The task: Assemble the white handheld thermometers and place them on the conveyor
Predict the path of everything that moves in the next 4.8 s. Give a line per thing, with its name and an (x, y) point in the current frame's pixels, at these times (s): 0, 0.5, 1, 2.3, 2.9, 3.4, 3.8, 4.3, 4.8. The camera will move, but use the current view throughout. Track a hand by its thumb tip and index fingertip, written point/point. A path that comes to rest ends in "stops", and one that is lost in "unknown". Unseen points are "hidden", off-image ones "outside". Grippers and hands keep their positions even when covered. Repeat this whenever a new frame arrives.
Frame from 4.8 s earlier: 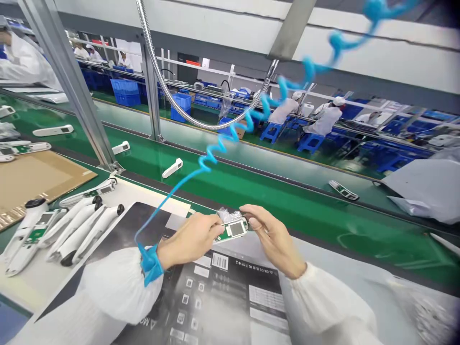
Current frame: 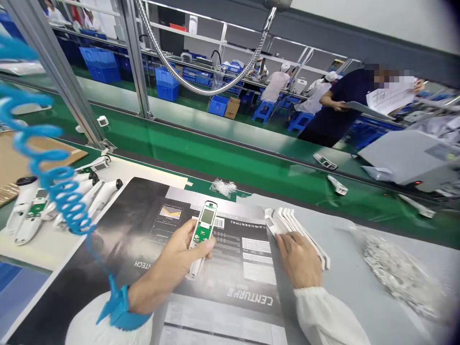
white thermometer body: (203, 233) (191, 244) (202, 237) (222, 252) (182, 145) (153, 143) stops
white thermometer body: (104, 198) (104, 198) (104, 198) (104, 198) (104, 198) (104, 198) (104, 190) (202, 231) (177, 211)
left hand: (216, 237)/(211, 236) (206, 244)/(200, 245) (206, 234)/(209, 242) (229, 256)/(231, 235) (189, 155)/(184, 152) unknown

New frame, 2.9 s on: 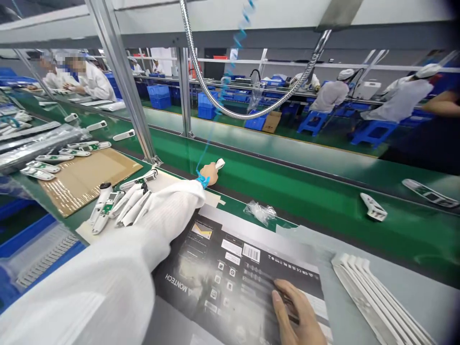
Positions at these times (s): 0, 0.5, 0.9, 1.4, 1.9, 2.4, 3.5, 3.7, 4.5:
white thermometer body: (218, 166) (192, 167) stops
white thermometer body: (144, 208) (144, 208) (150, 201) (232, 264) (207, 233) (216, 247) (290, 316) (293, 314) hidden
stack of white plastic covers: (377, 305) (377, 305) (377, 305) (377, 305) (377, 305) (368, 291) (397, 320) stops

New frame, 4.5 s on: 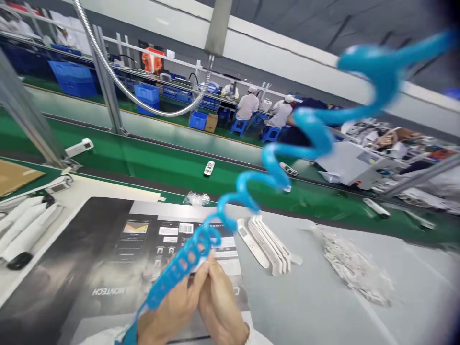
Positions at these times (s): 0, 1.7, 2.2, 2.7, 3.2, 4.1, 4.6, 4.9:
white thermometer body: (209, 169) (145, 198) (150, 224) (114, 247) (164, 242) (130, 280) (153, 259) (170, 244)
white plastic front cover: (252, 243) (252, 243) (252, 243) (252, 243) (252, 243) (253, 240) (254, 238) (232, 241)
left hand: (205, 269)/(210, 248) (155, 178)/(155, 180) (154, 233)/(157, 215) (127, 249)/(127, 249) (169, 252)/(176, 245) (125, 307)/(133, 275) unknown

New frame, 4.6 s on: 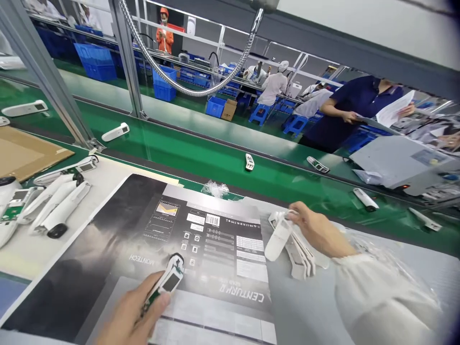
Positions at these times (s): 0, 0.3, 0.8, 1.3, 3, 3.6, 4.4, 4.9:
white thermometer body: (173, 246) (191, 234) (217, 249) (221, 252) (109, 127) stops
white thermometer body: (249, 162) (249, 162) (249, 162) (249, 162) (218, 154) (208, 219) (169, 217) (181, 226)
white plastic front cover: (279, 237) (259, 240) hidden hidden hidden hidden hidden hidden
right hand: (287, 214)/(287, 214) (276, 233)/(268, 223) (227, 251)/(221, 236) (239, 225)/(224, 239) (223, 248)/(219, 250) (220, 215)/(215, 220) (245, 201)/(244, 199) (325, 248)/(329, 253)

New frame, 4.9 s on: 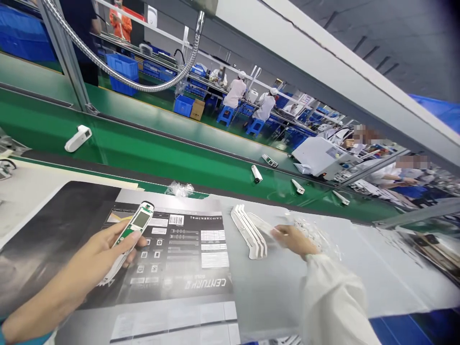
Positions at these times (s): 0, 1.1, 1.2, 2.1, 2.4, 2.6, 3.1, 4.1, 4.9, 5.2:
white thermometer body: (131, 236) (183, 262) (180, 264) (149, 250) (158, 236) (149, 180) (75, 138) stops
white thermometer body: (256, 173) (256, 173) (256, 173) (256, 173) (256, 173) (256, 173) (218, 160) (142, 209) (144, 227) (157, 238)
left hand: (144, 228)/(145, 234) (183, 269)/(181, 253) (182, 273)/(176, 261) (162, 241)/(150, 265) (167, 237)/(156, 258) (152, 184)/(149, 194) (139, 176)/(138, 170) (151, 212)/(158, 215) (150, 230)/(150, 230) (161, 238)/(161, 237)
right hand: (273, 230)/(276, 234) (205, 224)/(191, 239) (203, 225)/(192, 242) (191, 234)/(179, 234) (191, 236)/(180, 241) (206, 227)/(201, 225) (224, 175)/(216, 171) (183, 207)/(181, 216) (249, 221)/(249, 223) (251, 238)/(250, 242)

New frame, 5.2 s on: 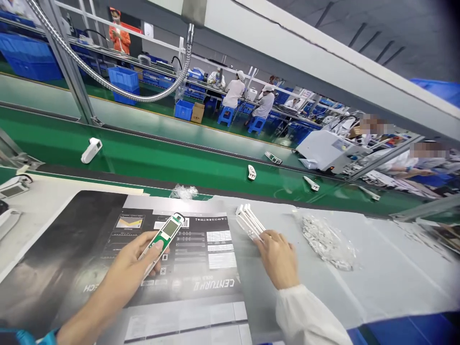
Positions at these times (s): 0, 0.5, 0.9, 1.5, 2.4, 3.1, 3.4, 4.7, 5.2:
white thermometer body: (162, 240) (190, 239) (203, 248) (180, 254) (164, 256) (125, 154) stops
white thermometer body: (252, 172) (252, 172) (252, 172) (252, 172) (252, 172) (208, 163) (204, 161) (129, 214) (125, 215)
stack of white plastic covers: (252, 223) (258, 230) stops
left hand: (167, 239)/(168, 239) (188, 243)/(193, 228) (199, 257)/(205, 242) (190, 260)/(188, 235) (162, 241)/(169, 270) (130, 175)/(128, 169) (131, 189)/(134, 186) (145, 220)/(153, 219) (140, 221)/(147, 224)
right hand: (257, 237)/(257, 241) (209, 265)/(208, 247) (212, 252)/(206, 240) (201, 238)/(187, 237) (195, 236)/(189, 225) (217, 173)/(207, 168) (205, 160)/(204, 160) (163, 199)/(158, 200) (163, 211)/(157, 220)

